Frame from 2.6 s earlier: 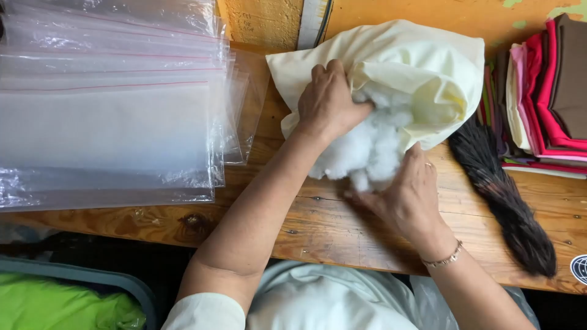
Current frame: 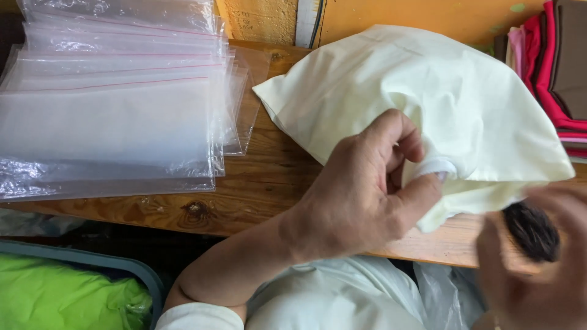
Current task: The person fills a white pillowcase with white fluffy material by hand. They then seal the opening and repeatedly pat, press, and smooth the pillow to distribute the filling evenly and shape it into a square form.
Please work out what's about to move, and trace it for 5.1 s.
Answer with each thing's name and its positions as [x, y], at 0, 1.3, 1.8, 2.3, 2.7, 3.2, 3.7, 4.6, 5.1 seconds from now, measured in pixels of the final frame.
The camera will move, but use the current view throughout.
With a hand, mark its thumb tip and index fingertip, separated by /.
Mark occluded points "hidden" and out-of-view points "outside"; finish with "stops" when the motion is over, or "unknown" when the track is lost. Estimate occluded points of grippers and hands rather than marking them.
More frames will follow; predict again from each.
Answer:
cream-white pillowcase: [413, 119] [408, 117] [414, 117] [402, 137] [402, 124] [391, 126] [406, 175] [395, 148] [380, 157]
left hand: [436, 183]/[416, 171] [430, 218]/[399, 222] [425, 227]/[405, 243] [324, 236]/[310, 227] [354, 178]/[355, 137] [403, 129]/[389, 114] [374, 100]/[360, 60] [389, 125]/[375, 88] [369, 160]/[366, 130]

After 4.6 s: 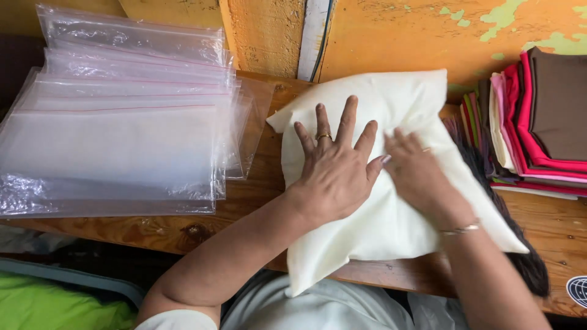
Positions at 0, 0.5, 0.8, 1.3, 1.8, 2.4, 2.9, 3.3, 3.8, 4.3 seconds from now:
cream-white pillowcase: [385, 179] [372, 186] [368, 187] [373, 194] [376, 196] [374, 203] [377, 207] [376, 187] [377, 183] [376, 182]
left hand: [379, 158]/[367, 124] [361, 189]/[358, 160] [355, 172]/[352, 130] [360, 195]/[349, 154] [364, 210]/[356, 182] [344, 203]/[316, 190] [339, 151]/[329, 147] [340, 163]/[315, 146] [360, 175]/[347, 168] [357, 168]/[347, 149]
right hand: [387, 168]/[388, 139] [377, 177]/[385, 162] [378, 209]/[385, 184] [395, 180]/[398, 129] [387, 159]/[378, 136] [416, 165]/[433, 134] [415, 203]/[403, 186] [430, 179]/[426, 147] [386, 179]/[391, 155] [392, 172]/[396, 148]

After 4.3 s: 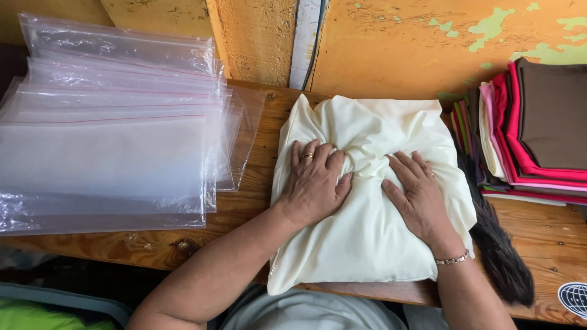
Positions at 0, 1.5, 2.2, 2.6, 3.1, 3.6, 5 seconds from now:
cream-white pillowcase: [369, 192] [366, 191] [369, 211] [359, 196] [339, 210] [335, 213] [386, 198]
left hand: [349, 179]/[339, 160] [357, 183]/[344, 173] [357, 186]/[355, 152] [346, 180]/[346, 157] [357, 147]/[354, 125] [344, 169]/[338, 139] [336, 171]/[319, 171]
right hand: [384, 182]/[388, 158] [417, 162]/[413, 149] [368, 219]/[374, 184] [356, 187]/[361, 168] [369, 163]/[364, 140] [351, 153]/[363, 130] [474, 156]/[464, 118]

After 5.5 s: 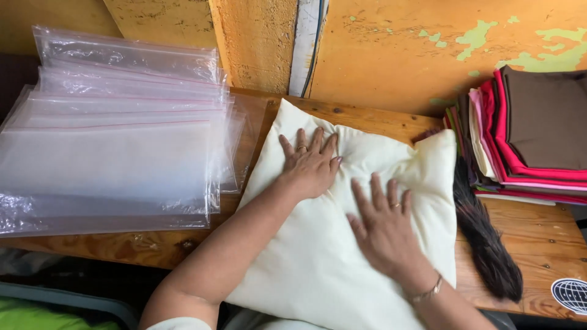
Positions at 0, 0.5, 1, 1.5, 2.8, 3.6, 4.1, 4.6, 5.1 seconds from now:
cream-white pillowcase: [349, 220] [349, 219] [352, 220] [357, 218] [356, 210] [353, 212] [359, 210] [367, 199] [376, 207]
left hand: [338, 159]/[333, 139] [344, 164]/[336, 139] [346, 174]/[331, 152] [332, 137]/[319, 140] [356, 166]/[338, 141] [363, 170]/[348, 148] [349, 150]/[343, 136] [349, 180]/[344, 153] [364, 157]/[352, 144]
right hand: [350, 215]/[357, 181] [340, 191]/[360, 152] [351, 177]/[367, 143] [405, 273]/[421, 227] [368, 158]/[377, 137] [389, 195]/[393, 179] [361, 229]/[383, 185] [368, 229]/[365, 200] [434, 180]/[444, 149]

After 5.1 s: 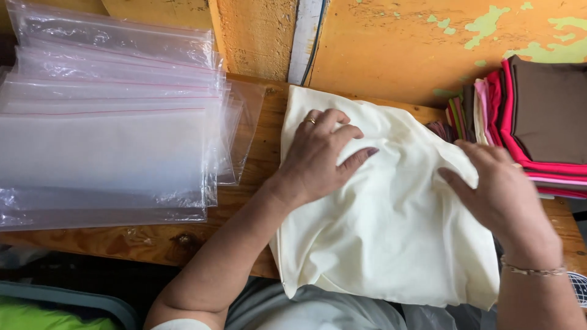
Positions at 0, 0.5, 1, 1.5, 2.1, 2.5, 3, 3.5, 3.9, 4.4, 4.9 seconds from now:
cream-white pillowcase: [381, 202] [377, 196] [376, 206] [355, 212] [357, 189] [365, 188] [379, 186] [367, 203] [367, 181] [361, 196] [355, 199]
left hand: [373, 151]/[360, 137] [372, 184]/[364, 156] [359, 139]/[328, 108] [336, 140]/[336, 134] [370, 188]/[339, 143] [359, 177]/[354, 171] [364, 169]/[355, 147] [344, 192]/[348, 181] [356, 182]/[346, 148] [333, 171]/[318, 153] [347, 162]/[344, 144]
right hand: [440, 175]/[452, 144] [395, 165]/[406, 142] [433, 166]/[433, 166] [381, 158]/[386, 147] [401, 149]/[414, 141] [405, 147]/[416, 141] [366, 213]/[390, 173] [389, 223]/[387, 194] [365, 202]/[371, 164] [419, 191]/[415, 175] [373, 186]/[373, 147]

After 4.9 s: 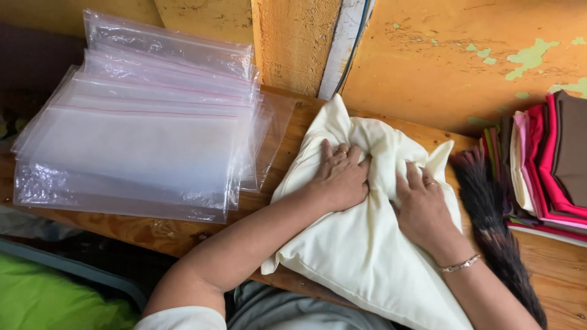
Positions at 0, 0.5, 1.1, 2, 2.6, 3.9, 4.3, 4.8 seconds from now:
cream-white pillowcase: [371, 218] [360, 221] [358, 232] [387, 223] [389, 223] [379, 215] [376, 211] [367, 211]
left hand: [367, 179]/[366, 161] [376, 165]/[371, 140] [364, 165]/[353, 147] [342, 193]/[326, 173] [381, 216]/[375, 174] [376, 207]/[379, 189] [399, 200]/[394, 155] [384, 200]/[383, 172]
right hand: [392, 207]/[396, 167] [368, 194]/[372, 159] [426, 212]/[455, 184] [423, 165]/[432, 127] [411, 213]/[424, 180] [411, 221]/[422, 205] [456, 196]/[466, 172] [386, 180]/[385, 166]

